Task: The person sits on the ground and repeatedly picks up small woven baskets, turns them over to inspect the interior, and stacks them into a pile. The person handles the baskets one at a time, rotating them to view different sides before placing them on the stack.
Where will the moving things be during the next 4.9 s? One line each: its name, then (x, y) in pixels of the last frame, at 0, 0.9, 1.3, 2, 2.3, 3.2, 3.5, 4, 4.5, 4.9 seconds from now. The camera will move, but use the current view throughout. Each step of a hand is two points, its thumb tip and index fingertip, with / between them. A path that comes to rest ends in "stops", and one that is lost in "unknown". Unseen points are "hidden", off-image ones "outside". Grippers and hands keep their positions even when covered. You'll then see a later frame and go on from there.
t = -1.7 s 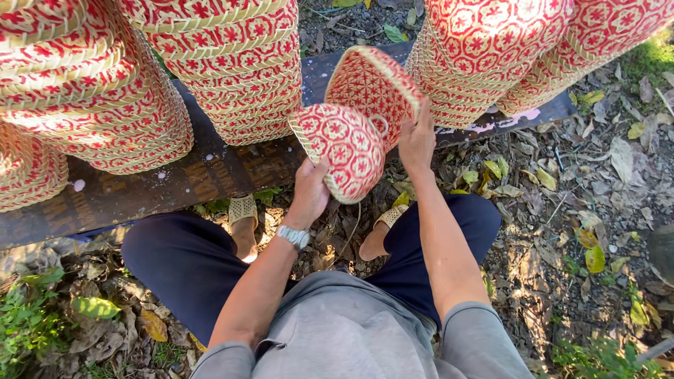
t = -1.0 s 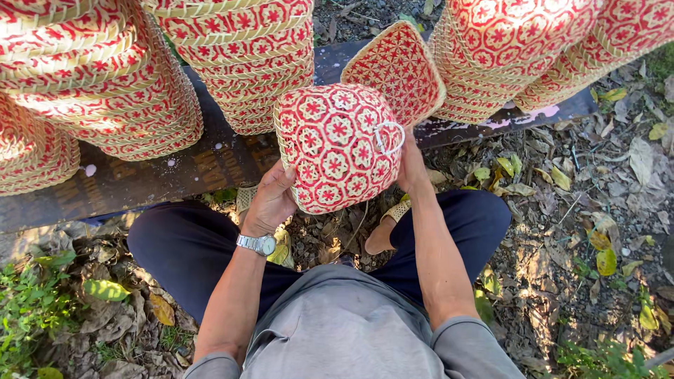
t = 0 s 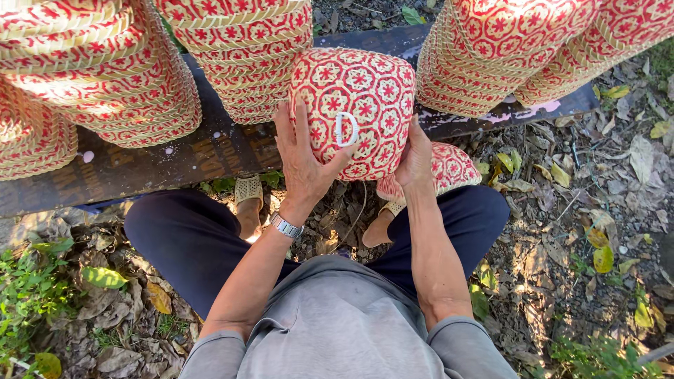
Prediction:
red and cream woven basket with loop handle: (353, 112) (334, 129) (301, 147) (300, 143) (321, 131) (364, 133) (359, 130) (377, 114) (363, 112) (369, 127)
red and cream woven basket with loop handle: (444, 171) (423, 174) (413, 171) (332, 53) stops
left hand: (353, 150)/(297, 100) (266, 135)/(287, 117) (238, 155)/(267, 135) (238, 155)/(268, 138) (256, 145)/(267, 129) (285, 132)/(299, 113) (288, 126)/(299, 111) (299, 146)/(293, 119) (323, 160)/(309, 128) (328, 169)/(309, 133)
right hand: (416, 117)/(394, 109) (419, 136)/(423, 126) (419, 130)/(418, 125) (369, 110)/(358, 115) (376, 123)/(351, 118) (440, 130)/(419, 119) (430, 127)/(411, 117) (388, 149)/(398, 124) (358, 172)/(359, 143) (363, 135)/(352, 111)

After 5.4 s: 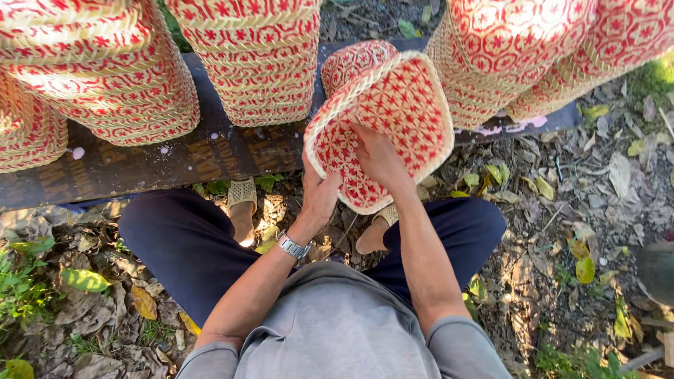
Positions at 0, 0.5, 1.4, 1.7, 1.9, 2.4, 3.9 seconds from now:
red and cream woven basket with loop handle: (379, 131) (380, 135) (360, 117) (380, 117) (370, 134) (360, 129) (394, 126)
left hand: (338, 170)/(316, 130) (334, 173)/(313, 133) (325, 173)/(309, 143) (319, 157)/(299, 130) (318, 160)/(309, 120) (319, 169)/(308, 133) (337, 163)/(358, 159)
right hand: (361, 139)/(351, 118) (368, 131)/(361, 112) (420, 133)/(441, 110) (437, 126)/(456, 90) (424, 120)/(459, 83) (378, 134)/(380, 118) (447, 140)/(429, 118)

